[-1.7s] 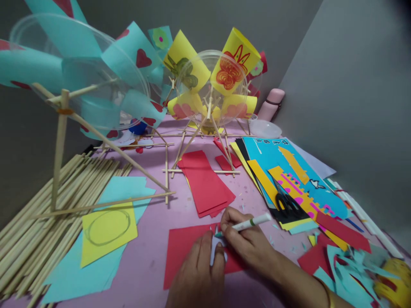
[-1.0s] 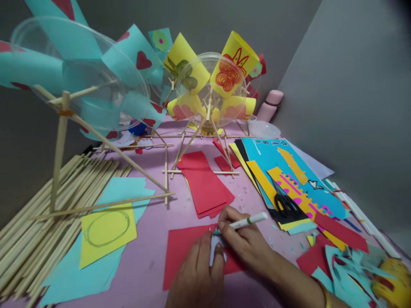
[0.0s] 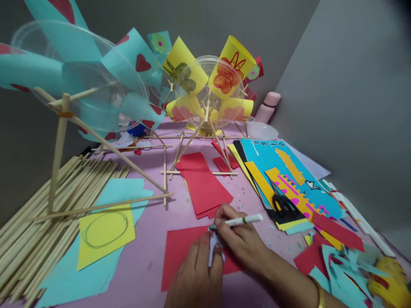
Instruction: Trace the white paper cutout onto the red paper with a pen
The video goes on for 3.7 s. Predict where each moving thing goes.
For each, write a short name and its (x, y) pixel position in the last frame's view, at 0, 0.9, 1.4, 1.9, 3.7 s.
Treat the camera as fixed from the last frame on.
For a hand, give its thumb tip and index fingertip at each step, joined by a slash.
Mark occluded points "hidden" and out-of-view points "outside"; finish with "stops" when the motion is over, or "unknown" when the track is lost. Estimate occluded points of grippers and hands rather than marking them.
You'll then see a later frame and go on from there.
white marker pen with green tip: (237, 222) (237, 228) (236, 228) (239, 231) (241, 229)
right hand: (216, 221)/(219, 231) (213, 220)/(211, 227) (214, 221)/(210, 227) (216, 228)/(219, 241) (215, 224)/(217, 236)

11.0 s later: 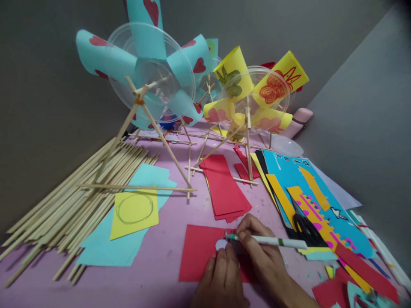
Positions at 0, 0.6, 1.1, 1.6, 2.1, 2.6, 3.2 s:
white marker pen with green tip: (266, 240) (271, 233) (297, 274) (278, 284) (263, 301) (245, 294) (241, 282)
left hand: (245, 283)/(236, 254) (228, 253)/(238, 255) (227, 252)/(232, 266) (227, 245)/(230, 259) (233, 247)/(238, 247) (235, 247)/(239, 247) (230, 245)/(235, 244)
right hand: (238, 233)/(239, 243) (248, 223)/(249, 229) (265, 254)/(266, 266) (249, 265)/(248, 279) (235, 269)/(232, 278) (229, 264)/(226, 272) (226, 260)/(226, 267)

